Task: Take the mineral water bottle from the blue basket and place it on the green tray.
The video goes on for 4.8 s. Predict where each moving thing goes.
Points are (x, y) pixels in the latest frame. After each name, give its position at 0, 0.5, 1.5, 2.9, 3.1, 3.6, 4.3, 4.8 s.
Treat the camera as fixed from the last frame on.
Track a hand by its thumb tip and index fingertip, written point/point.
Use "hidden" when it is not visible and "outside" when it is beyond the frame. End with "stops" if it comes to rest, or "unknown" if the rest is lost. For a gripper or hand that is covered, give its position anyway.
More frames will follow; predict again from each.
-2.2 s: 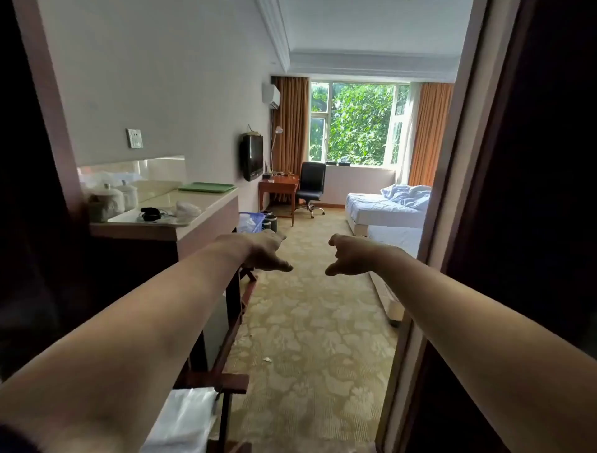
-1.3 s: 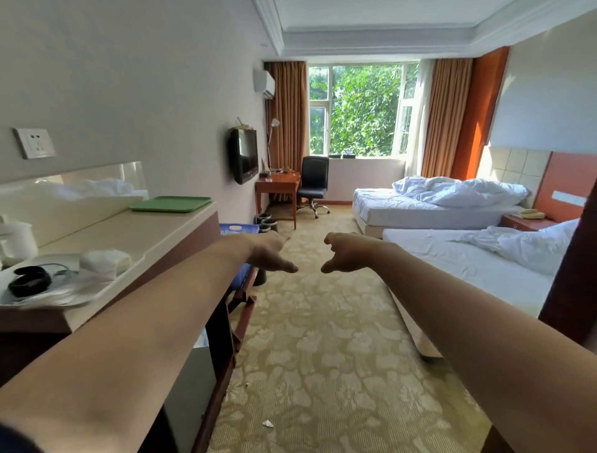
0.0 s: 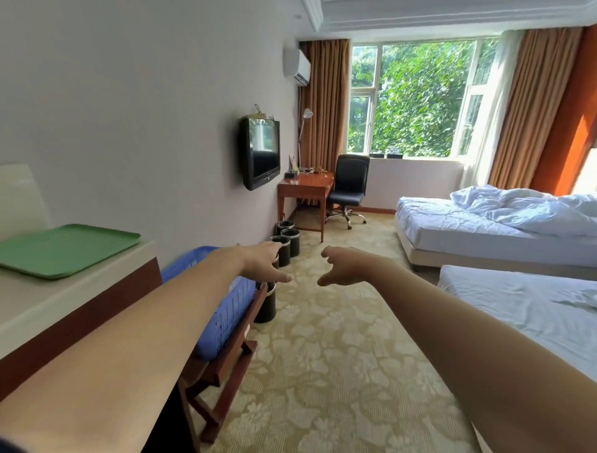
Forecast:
left hand: (295, 275)/(281, 240) (280, 239)/(269, 221) (216, 219)/(200, 212) (209, 290)/(195, 292) (215, 284)/(207, 286) (223, 273)/(224, 280) (209, 270)/(214, 282) (199, 275)/(201, 281)
right hand: (317, 281)/(322, 257) (299, 239)/(299, 227) (224, 219)/(216, 211) (208, 285)/(201, 285) (209, 283)/(212, 282) (228, 277)/(231, 278) (213, 275)/(217, 275) (215, 267)/(221, 263)

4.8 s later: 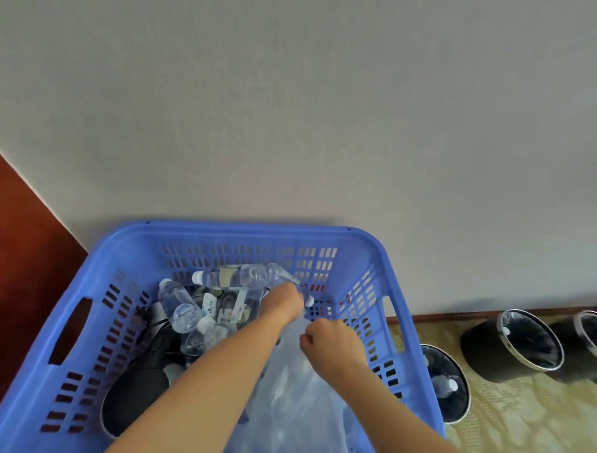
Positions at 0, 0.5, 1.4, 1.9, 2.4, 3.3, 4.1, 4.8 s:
clear plastic bag: (294, 397) (294, 389) (268, 315) stops
mineral water bottle: (178, 305) (178, 305) (177, 300) (148, 286) hidden hidden hidden hidden
mineral water bottle: (214, 334) (214, 334) (226, 338) (205, 279) hidden hidden hidden hidden
left hand: (295, 292)/(290, 304) (243, 305)/(239, 316) (208, 303)/(154, 303) (160, 277)/(169, 285) unknown
right hand: (308, 331)/(321, 345) (320, 338)/(322, 331) (220, 366)/(250, 335) (179, 292)/(203, 285) unknown

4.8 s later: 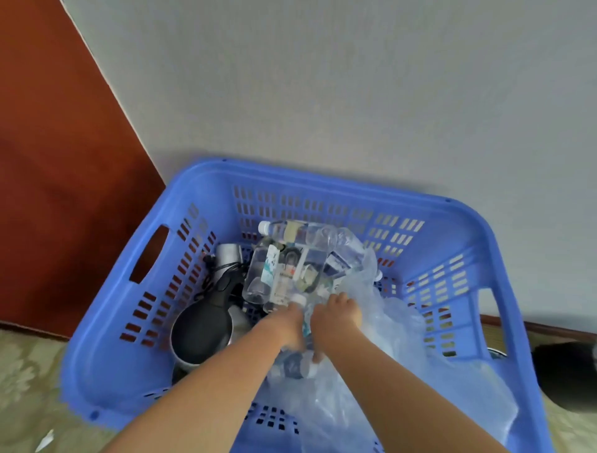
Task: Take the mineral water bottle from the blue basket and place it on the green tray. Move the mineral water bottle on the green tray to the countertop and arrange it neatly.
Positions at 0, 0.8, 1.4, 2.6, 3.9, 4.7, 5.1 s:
mineral water bottle: (300, 322) (282, 297) hidden hidden hidden hidden hidden
left hand: (302, 349)/(292, 317) (293, 272)/(296, 290) unknown
right hand: (318, 334)/(323, 303) (312, 240)/(321, 238) outside unknown

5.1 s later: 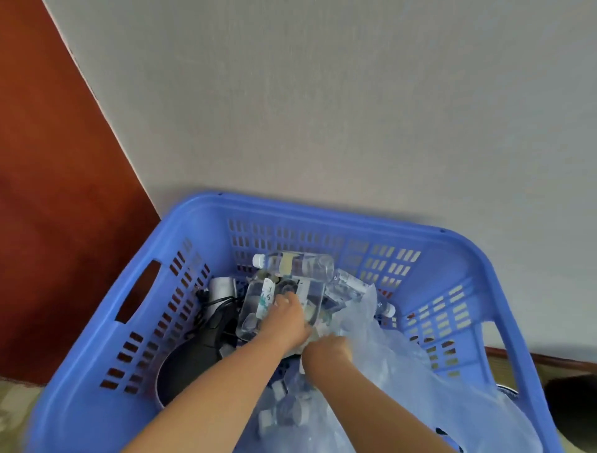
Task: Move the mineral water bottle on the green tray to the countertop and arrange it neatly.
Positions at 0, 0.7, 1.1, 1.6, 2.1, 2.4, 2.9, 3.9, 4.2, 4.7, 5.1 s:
mineral water bottle: (289, 313) (299, 291) (218, 251) hidden hidden hidden hidden hidden hidden hidden hidden
mineral water bottle: hidden (310, 327) (269, 252) hidden hidden hidden hidden hidden hidden hidden hidden
left hand: (310, 323)/(291, 297) (298, 299)/(284, 283) (237, 215)/(212, 216) unknown
right hand: (317, 364)/(315, 354) (322, 347)/(318, 327) (245, 224)/(275, 211) unknown

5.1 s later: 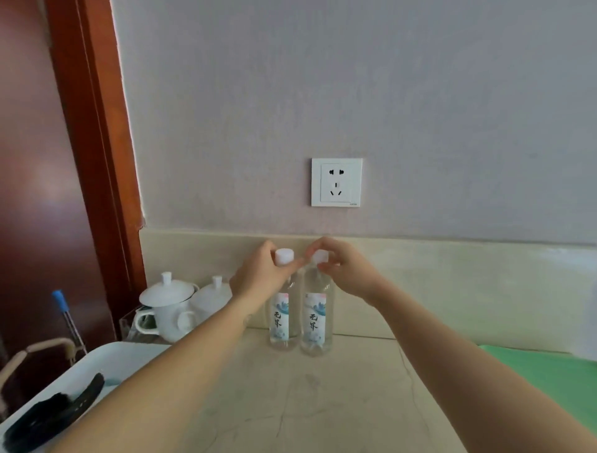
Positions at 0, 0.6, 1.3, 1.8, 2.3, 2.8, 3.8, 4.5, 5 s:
mineral water bottle: outside outside outside outside outside outside (386, 308) stops
mineral water bottle: (284, 302) (285, 304) (290, 316) stops
mineral water bottle: outside outside outside outside outside (498, 286) (351, 308) stops
left hand: (311, 256)/(279, 263) (288, 257)/(294, 250) (382, 257)/(394, 241) outside outside (501, 252)/(514, 237) (360, 270)/(346, 258) (358, 257)/(359, 259) (356, 261)/(354, 254)
right hand: (328, 266)/(309, 257) (312, 260)/(308, 245) (399, 247)/(396, 250) outside outside outside (391, 273)/(370, 248) (381, 267)/(384, 250) (383, 267)/(378, 251)

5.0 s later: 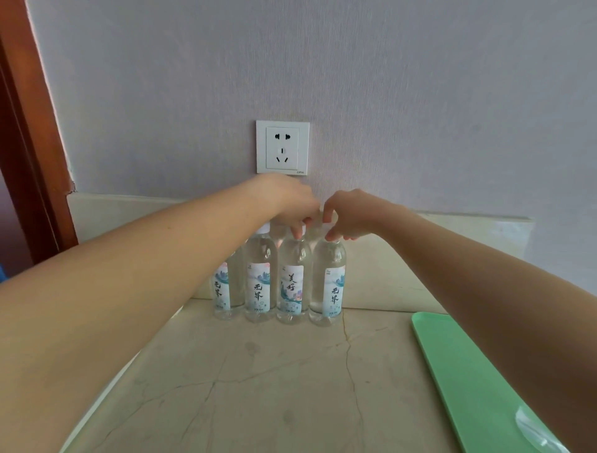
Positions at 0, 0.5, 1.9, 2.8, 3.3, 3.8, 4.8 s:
mineral water bottle: (259, 277) (259, 277) (259, 277) (246, 275) stops
mineral water bottle: (227, 283) (227, 283) (223, 273) (212, 273) stops
mineral water bottle: (293, 276) (294, 276) (292, 276) (289, 284) (289, 284) (289, 284) (277, 276)
left hand: (300, 231)/(300, 224) (291, 231)/(295, 207) (225, 228)/(233, 226) (222, 233)/(226, 225) (218, 236)/(224, 224) (215, 234)/(224, 223) (254, 230)/(262, 221)
right hand: (326, 236)/(324, 221) (311, 233)/(318, 217) (288, 232)/(280, 214) (241, 232)/(237, 217) (238, 233)/(243, 211) (247, 233)/(242, 215) (281, 235)/(277, 230)

